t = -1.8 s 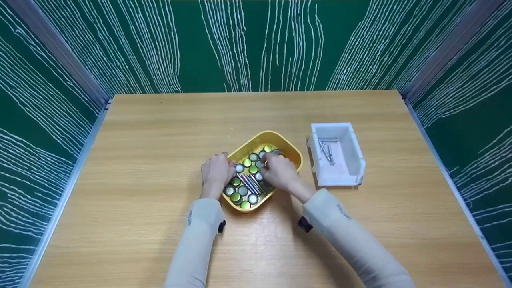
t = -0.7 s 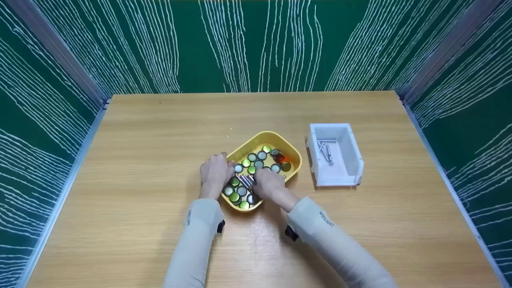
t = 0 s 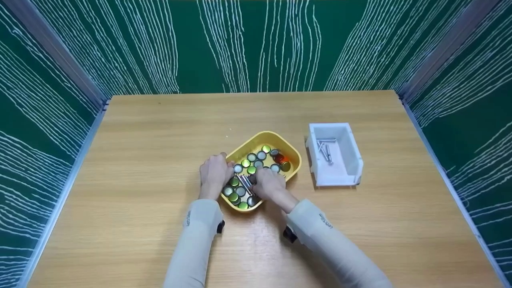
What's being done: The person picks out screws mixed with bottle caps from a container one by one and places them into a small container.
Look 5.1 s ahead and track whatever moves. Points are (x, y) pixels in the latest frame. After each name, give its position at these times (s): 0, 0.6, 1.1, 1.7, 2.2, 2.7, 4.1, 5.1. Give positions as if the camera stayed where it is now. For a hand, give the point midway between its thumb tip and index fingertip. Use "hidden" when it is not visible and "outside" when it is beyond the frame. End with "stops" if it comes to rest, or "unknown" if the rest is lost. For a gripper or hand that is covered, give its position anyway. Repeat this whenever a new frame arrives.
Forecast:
long silver screw: hidden (254, 180) (254, 171) (251, 176) (250, 177) (262, 164) (326, 140) (330, 146)
right hand: (264, 180) (265, 185) (265, 174) (261, 180) (259, 178) (274, 165) (339, 140) (339, 155)

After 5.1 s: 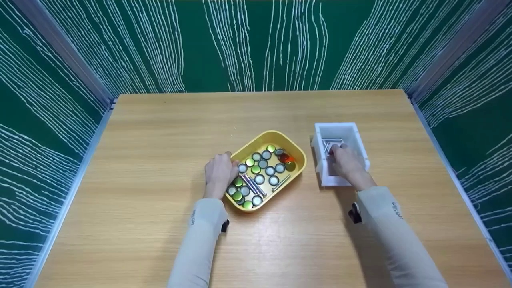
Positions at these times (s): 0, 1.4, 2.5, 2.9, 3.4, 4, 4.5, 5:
long silver screw: (256, 186) (256, 186) (256, 186) (256, 186) (251, 182) (253, 180) (254, 179) (254, 173)
right hand: (345, 155) (317, 132) (270, 191) (268, 193) (273, 188) (269, 184) (265, 182) (266, 174)

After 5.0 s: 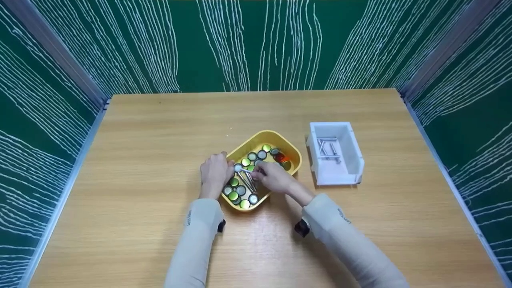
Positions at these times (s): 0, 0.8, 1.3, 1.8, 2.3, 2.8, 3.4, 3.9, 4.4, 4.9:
long silver screw: (250, 173) (276, 150) (308, 130) (328, 137) (324, 154) (324, 163) (326, 168) stops
right hand: (262, 174) (289, 154) (318, 135) (337, 142) (334, 158) (333, 161) (338, 151) (331, 137) (296, 143) (270, 167)

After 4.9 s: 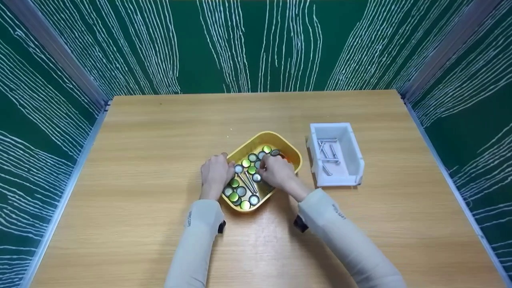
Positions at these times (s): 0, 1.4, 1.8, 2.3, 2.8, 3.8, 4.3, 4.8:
long silver screw: (252, 183) (253, 175) (253, 174) (249, 176) (244, 179) (248, 173) (248, 175) (255, 167)
right hand: (270, 168) (271, 175) (269, 173) (264, 176) (262, 179) (260, 174) (259, 175) (265, 168)

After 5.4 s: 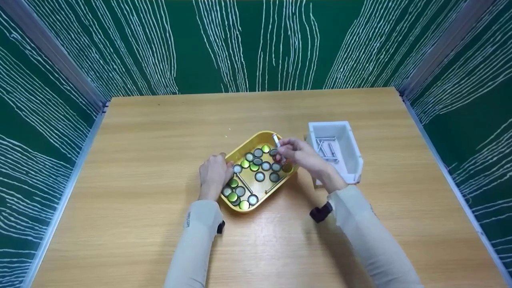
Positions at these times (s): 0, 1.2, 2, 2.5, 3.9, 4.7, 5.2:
long silver screw: (278, 145) (331, 147) (333, 149) (335, 147) (336, 151) stops
right hand: (287, 147) (338, 148) (341, 154) (346, 148) (294, 140) (261, 175) (260, 180)

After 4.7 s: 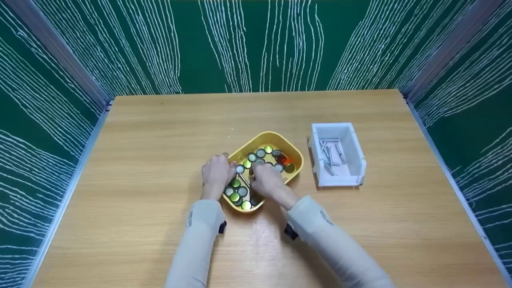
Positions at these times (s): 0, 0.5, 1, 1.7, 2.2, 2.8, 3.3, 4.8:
long silver screw: (246, 183) (248, 179) (253, 170) (253, 168) (253, 160) (264, 148) (297, 134) (336, 151)
right hand: (264, 175) (263, 180) (268, 174) (264, 170) (264, 164) (274, 152) (307, 138) (347, 157)

